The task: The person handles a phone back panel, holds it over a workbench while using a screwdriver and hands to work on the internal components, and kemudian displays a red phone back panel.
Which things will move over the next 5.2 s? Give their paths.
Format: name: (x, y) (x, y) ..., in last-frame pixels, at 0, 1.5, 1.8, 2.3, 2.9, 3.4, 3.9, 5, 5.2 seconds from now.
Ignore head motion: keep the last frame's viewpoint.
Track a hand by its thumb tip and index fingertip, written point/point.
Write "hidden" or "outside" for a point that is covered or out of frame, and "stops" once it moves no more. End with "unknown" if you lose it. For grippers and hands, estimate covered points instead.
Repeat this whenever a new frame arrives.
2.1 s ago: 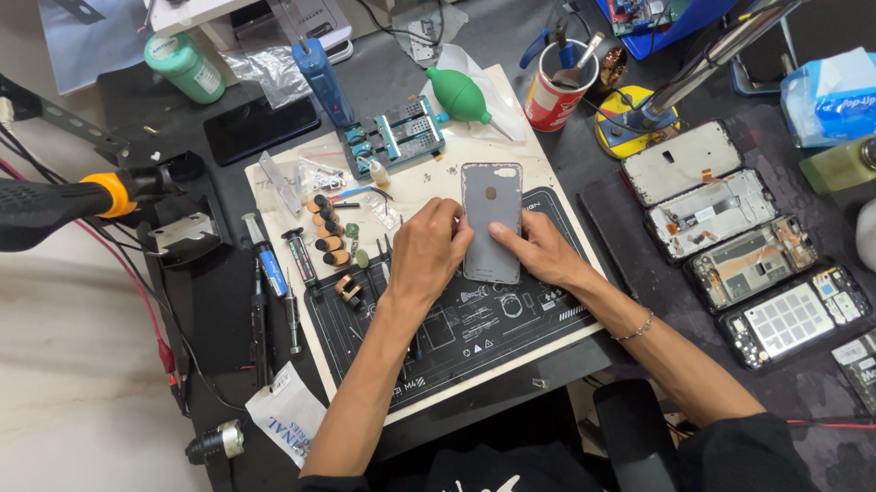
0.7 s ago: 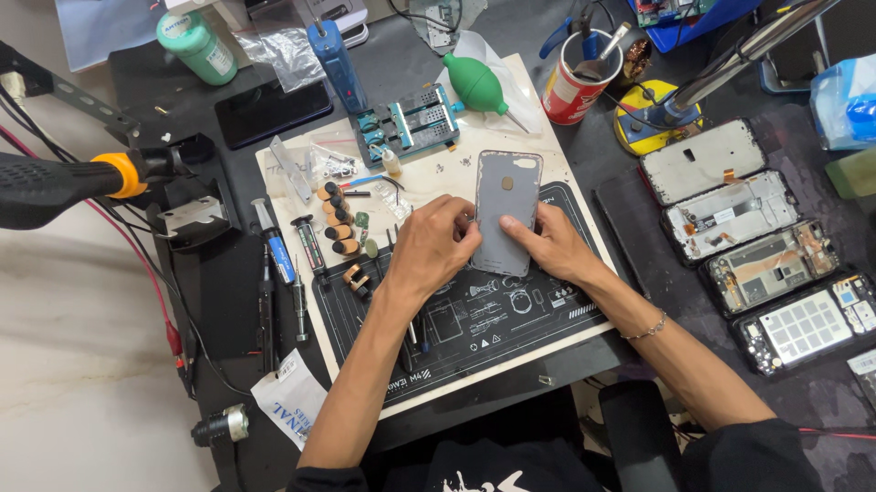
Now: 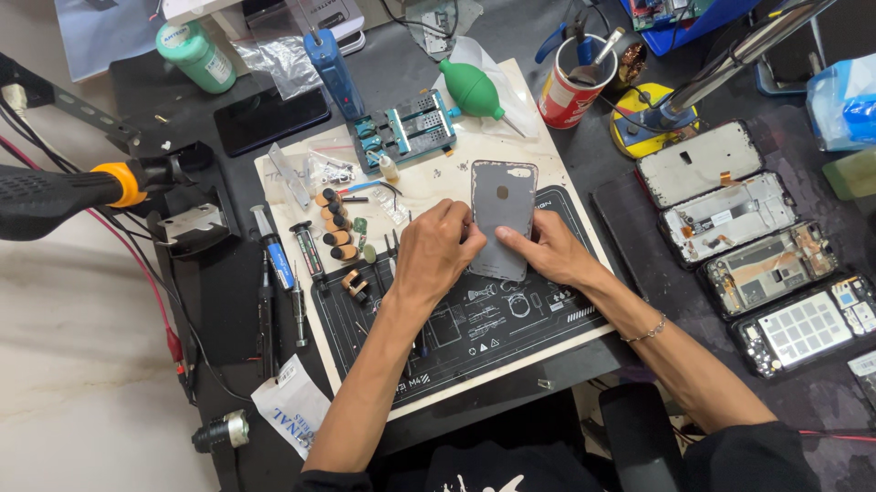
red and gray phone back panel: (500, 220) (501, 218) (501, 220) (510, 210) (519, 202) (518, 202) (514, 208) (508, 215) (507, 214)
left hand: (475, 227)/(466, 224) (472, 202)/(466, 208) (471, 200)/(465, 211) (475, 233)/(466, 231) (472, 250)/(467, 250) (465, 253)/(466, 245) (469, 260)/(461, 256) (459, 260)/(461, 253) (460, 259)/(463, 253)
right hand: (500, 233)/(494, 225) (500, 233)/(494, 202) (501, 234)/(494, 200) (506, 220)/(505, 194) (515, 211)/(508, 191) (511, 215)/(505, 201) (509, 220)/(501, 206) (500, 229)/(487, 220) (500, 228)/(488, 221)

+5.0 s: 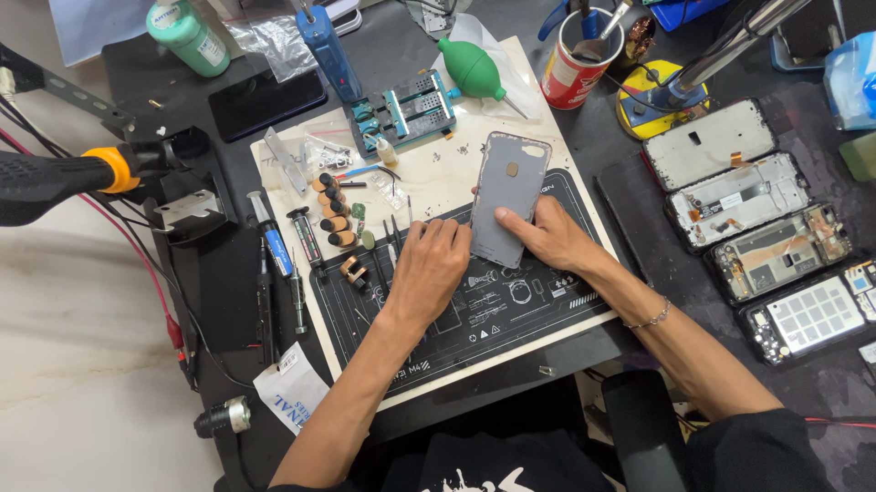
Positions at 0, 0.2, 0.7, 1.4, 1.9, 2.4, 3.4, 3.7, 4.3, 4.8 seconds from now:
red and gray phone back panel: (508, 200) (508, 199) (504, 197) (504, 200) (504, 200) (518, 194) (478, 182) (476, 185) (470, 196) (488, 216)
left hand: (458, 246)/(460, 240) (459, 245)/(462, 239) (462, 245)/(462, 240) (467, 247)/(458, 250) (467, 239)/(458, 243) (466, 242)/(463, 227) (457, 251)/(470, 249) (446, 242)/(459, 241) (439, 248)/(450, 238) (447, 266)/(456, 246)
right hand: (500, 214)/(487, 205) (500, 214)/(488, 206) (498, 211)/(495, 212) (496, 214)/(491, 213) (497, 213)/(486, 207) (512, 200)/(486, 178) (505, 212)/(495, 204) (500, 229)/(492, 205) (512, 194)/(495, 213) (538, 168)/(511, 173)

